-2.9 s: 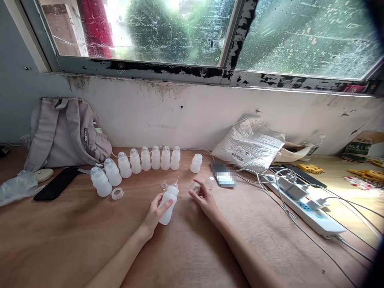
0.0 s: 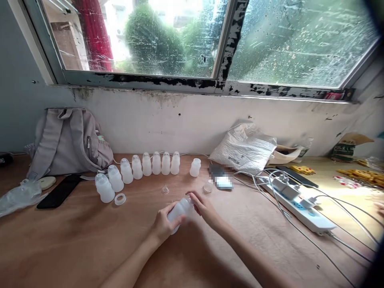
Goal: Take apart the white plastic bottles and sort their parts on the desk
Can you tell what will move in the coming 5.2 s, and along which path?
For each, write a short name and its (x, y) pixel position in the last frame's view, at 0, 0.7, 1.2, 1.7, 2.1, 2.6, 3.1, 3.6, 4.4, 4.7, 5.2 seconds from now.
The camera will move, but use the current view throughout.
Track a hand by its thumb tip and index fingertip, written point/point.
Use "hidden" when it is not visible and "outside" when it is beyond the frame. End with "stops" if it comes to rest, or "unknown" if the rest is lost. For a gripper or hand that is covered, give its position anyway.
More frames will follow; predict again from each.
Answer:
white plastic bottle: (179, 214) (186, 166) stops
clear bottle cap: (188, 201) (189, 158) stops
white screw ring: (120, 199) (120, 199) (120, 199) (139, 199) (153, 199) (174, 207) (176, 210) (175, 209) (176, 209) (176, 208) (179, 211)
clear silicone nipple: (166, 190) (166, 190) (166, 190) (164, 192) (183, 200) (178, 208) (178, 212) (175, 210) (176, 209) (177, 209) (178, 212)
left hand: (185, 216)/(184, 204) (152, 199)/(147, 188) (147, 197)/(139, 187) (157, 198)/(160, 192) (159, 199)/(156, 192) (171, 201)/(175, 200) (173, 203)/(178, 201) (173, 203)/(177, 201) (174, 204)/(179, 201) (175, 203)/(179, 200) (177, 207)/(179, 205)
right hand: (192, 195)/(187, 198) (188, 156)/(187, 155) (186, 155)/(186, 151) (167, 193)/(167, 190) (184, 203)/(182, 197) (181, 212)/(177, 208) (178, 214)/(174, 208) (181, 216)/(174, 213) (181, 215)/(175, 212) (180, 213)/(174, 212) (180, 207)/(178, 206)

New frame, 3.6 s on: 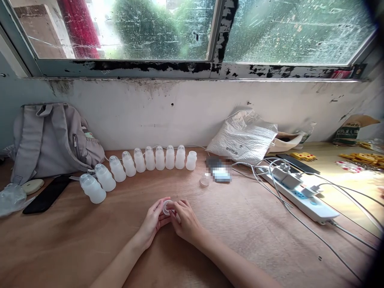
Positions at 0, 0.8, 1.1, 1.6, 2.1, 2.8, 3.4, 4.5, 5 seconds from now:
white screw ring: (167, 207) (168, 206) (169, 206) (172, 208) (172, 208) (176, 209) (171, 207) (164, 204) (156, 201)
clear silicone nipple: (168, 208) (169, 207) (170, 207) (172, 209) (170, 210) (174, 213) (170, 208) (165, 199) (156, 196)
left hand: (165, 200)/(170, 198) (166, 202)/(172, 198) (167, 201)/(172, 197) (170, 205)/(173, 202) (171, 213)/(174, 207) (174, 221)/(176, 202) (170, 209)/(173, 204) (167, 204)/(165, 196) (154, 194)/(155, 192)
right hand: (173, 214)/(166, 211) (174, 213)/(167, 211) (173, 211)/(167, 210) (173, 205)/(171, 203) (175, 210)/(177, 209) (179, 209)/(180, 206) (173, 207)/(176, 208) (176, 202)/(172, 196) unknown

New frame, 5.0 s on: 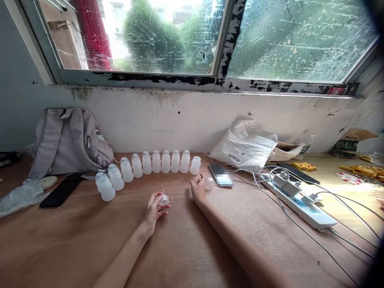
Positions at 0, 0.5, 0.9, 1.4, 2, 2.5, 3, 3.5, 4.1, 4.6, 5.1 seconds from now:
white screw ring: (164, 201) (163, 196) (159, 192) (165, 198) (165, 198) (166, 199) (167, 196) (165, 200) (168, 197) (172, 201) (175, 206)
clear silicone nipple: (164, 196) (158, 192) (155, 191) hidden hidden hidden (161, 196) hidden hidden (166, 201) (168, 206)
white plastic bottle: (195, 166) (194, 164) (176, 194) (181, 197) (182, 196) (182, 196) (183, 194) (181, 198) (183, 196) (186, 201) (188, 205)
left hand: (162, 194)/(162, 193) (162, 195)/(163, 192) (157, 191)/(159, 189) (164, 194)/(165, 194) (163, 194)/(166, 196) (163, 194)/(165, 201) (165, 197)/(164, 192) (162, 195)/(162, 192) (165, 194)/(165, 192) (174, 207)/(172, 195) (175, 213)/(175, 200)

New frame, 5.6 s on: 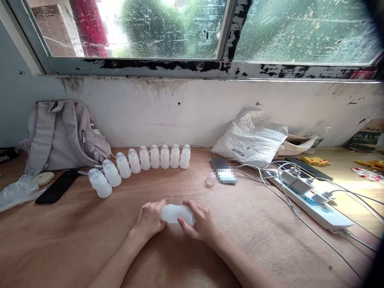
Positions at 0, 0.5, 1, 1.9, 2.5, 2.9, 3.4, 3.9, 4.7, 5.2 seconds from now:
white screw ring: (170, 199) (167, 193) (165, 188) (171, 187) (182, 197) (183, 197) (183, 198) (178, 209) (180, 200) (181, 194)
clear silicone nipple: (165, 196) (164, 188) (164, 180) (174, 180) (187, 193) (187, 194) hidden hidden hidden hidden
white plastic bottle: (178, 214) (179, 203) (168, 205) (167, 202) (172, 209) (172, 209) (171, 211) (164, 213) (171, 211) (176, 204)
clear bottle cap: (210, 181) (210, 181) (210, 181) (206, 184) (197, 188) (190, 193) (188, 196) (183, 209) (185, 197) (183, 190)
left hand: (166, 215)/(166, 213) (164, 200)/(166, 194) (171, 202)/(173, 198) (168, 198)/(166, 193) (175, 204)/(176, 200) (175, 205)/(176, 200) (175, 206)/(176, 201) (158, 195)/(163, 194) (168, 201)/(170, 197) (169, 202)/(166, 189)
right hand: (181, 219)/(182, 207) (186, 198)/(186, 203) (177, 210)/(174, 206) (205, 182)/(210, 177) (204, 183)/(202, 182) (197, 190)/(194, 187) (194, 192)/(191, 191) (187, 208)/(183, 203) (191, 195)/(184, 188) (173, 218)/(171, 198)

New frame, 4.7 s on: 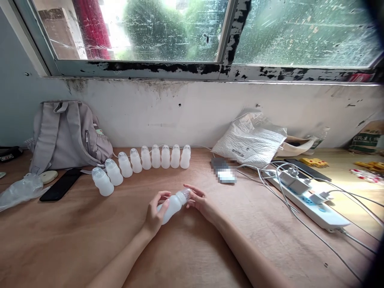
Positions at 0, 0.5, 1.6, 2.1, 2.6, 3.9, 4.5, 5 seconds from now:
white screw ring: (181, 198) (181, 192) (191, 171) (198, 154) stops
white plastic bottle: (171, 208) (176, 201) (189, 177) (196, 161) stops
clear bottle cap: (185, 194) (183, 188) (191, 168) (199, 151) stops
left hand: (169, 199)/(171, 195) (169, 200)/(167, 188) (174, 206)/(169, 190) (167, 201)/(165, 191) (158, 190)/(150, 180) (157, 189)/(150, 181) (155, 191)/(150, 184) (152, 191)/(151, 188)
right hand: (190, 193)/(184, 186) (173, 215)/(171, 196) (188, 187)/(188, 180) (195, 168)/(196, 164) unknown

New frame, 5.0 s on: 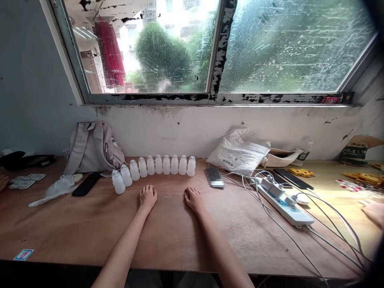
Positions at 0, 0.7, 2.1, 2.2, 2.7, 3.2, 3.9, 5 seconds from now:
white plastic bottle: (118, 183) (118, 183) (171, 196) (170, 195) (174, 199) (170, 198) (169, 194) (166, 197)
clear bottle cap: (115, 174) (115, 174) (177, 182) (176, 181) (177, 185) (178, 184) (194, 183) (192, 185)
left hand: (155, 191)/(155, 189) (129, 189)/(128, 187) (176, 193)/(176, 194) (175, 193)/(175, 193) (179, 193)/(178, 196) (172, 190)/(178, 197) (170, 189)/(174, 191) (165, 191)/(175, 195)
right hand: (187, 193)/(185, 193) (187, 192)/(185, 193) (189, 179)/(182, 178) (187, 180)/(180, 178) (180, 181)/(174, 184) (182, 180)/(176, 182) (189, 182)/(195, 178) (181, 180)/(176, 182)

